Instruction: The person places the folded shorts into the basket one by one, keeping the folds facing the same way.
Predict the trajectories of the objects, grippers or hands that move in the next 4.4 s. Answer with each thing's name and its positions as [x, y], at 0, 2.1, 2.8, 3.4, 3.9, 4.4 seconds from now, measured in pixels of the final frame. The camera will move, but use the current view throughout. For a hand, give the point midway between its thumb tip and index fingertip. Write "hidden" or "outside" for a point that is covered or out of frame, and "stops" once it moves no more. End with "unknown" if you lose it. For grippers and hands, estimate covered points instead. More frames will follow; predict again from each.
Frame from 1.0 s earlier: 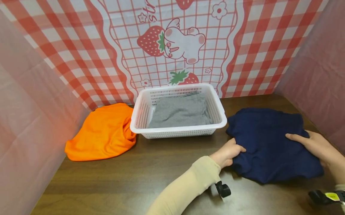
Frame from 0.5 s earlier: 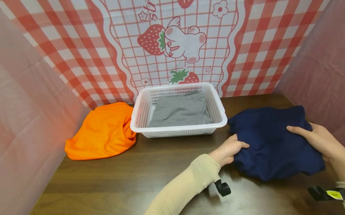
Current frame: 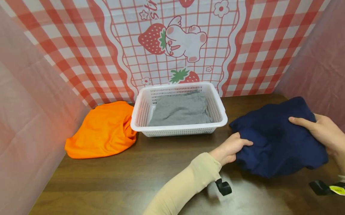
folded navy blue shorts: [276, 139] [274, 101] [256, 99] [227, 98] [215, 93] [199, 92]
left hand: [256, 139] [245, 114] [220, 99] [196, 93] [185, 83] [173, 79]

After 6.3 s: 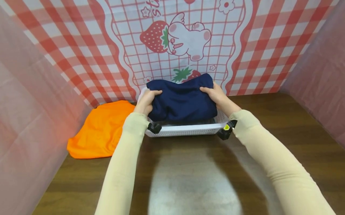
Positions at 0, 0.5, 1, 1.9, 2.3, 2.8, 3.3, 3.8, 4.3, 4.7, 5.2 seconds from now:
folded navy blue shorts: [182, 101] [182, 105] [181, 106] stops
left hand: [166, 90] [161, 97] [158, 103] [161, 110] [157, 102] [171, 104] [172, 111] [166, 117] [165, 121] [166, 120] [163, 111]
right hand: [205, 85] [206, 92] [209, 94] [209, 96] [199, 97] [191, 103] [191, 106] [201, 105] [203, 108] [204, 108] [199, 104]

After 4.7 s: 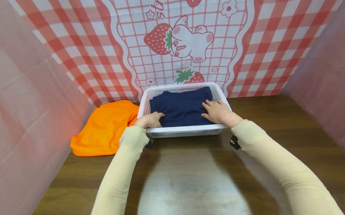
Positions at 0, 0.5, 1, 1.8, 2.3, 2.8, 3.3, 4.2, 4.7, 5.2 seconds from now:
left hand: [168, 121] [166, 112] [154, 108] [132, 107] [123, 111] [109, 116] [101, 119] [95, 125] [94, 129] [95, 131]
right hand: [206, 109] [202, 105] [197, 104] [189, 112] [177, 120] [169, 127] [157, 133] [140, 139] [137, 139] [134, 140]

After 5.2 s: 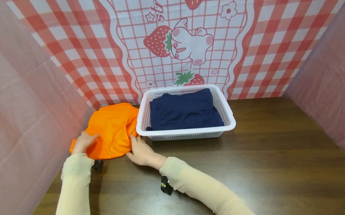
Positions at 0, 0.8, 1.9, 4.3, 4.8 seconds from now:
folded orange shorts: [109, 131] [112, 143] [113, 146] [109, 141] [108, 135]
left hand: [94, 134] [100, 140] [100, 144] [95, 116] [87, 112]
right hand: [134, 143] [136, 143] [137, 150] [130, 139] [132, 129]

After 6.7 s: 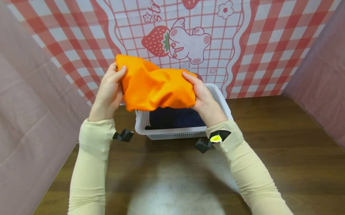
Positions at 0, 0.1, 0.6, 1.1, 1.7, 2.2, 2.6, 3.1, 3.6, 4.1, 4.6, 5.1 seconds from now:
folded orange shorts: [156, 85] [161, 84] [180, 77] [183, 77] [182, 78] [182, 78] [182, 87] [181, 99] [183, 106] stops
left hand: [131, 63] [136, 61] [155, 61] [159, 68] [161, 74] [164, 77] [163, 83] [163, 89] [163, 98] [162, 105] [162, 106] [171, 115]
right hand: [184, 73] [188, 70] [208, 60] [209, 59] [206, 58] [203, 59] [203, 69] [203, 82] [206, 92] [211, 103] [214, 101] [199, 107]

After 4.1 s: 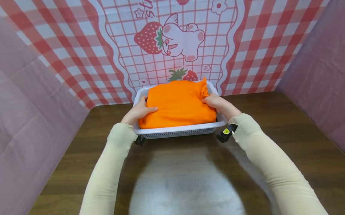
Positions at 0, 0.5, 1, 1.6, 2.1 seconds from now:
left hand: [157, 103] [156, 105] [166, 113] [166, 116] [160, 120]
right hand: [206, 100] [209, 98] [194, 105] [196, 110] [200, 111]

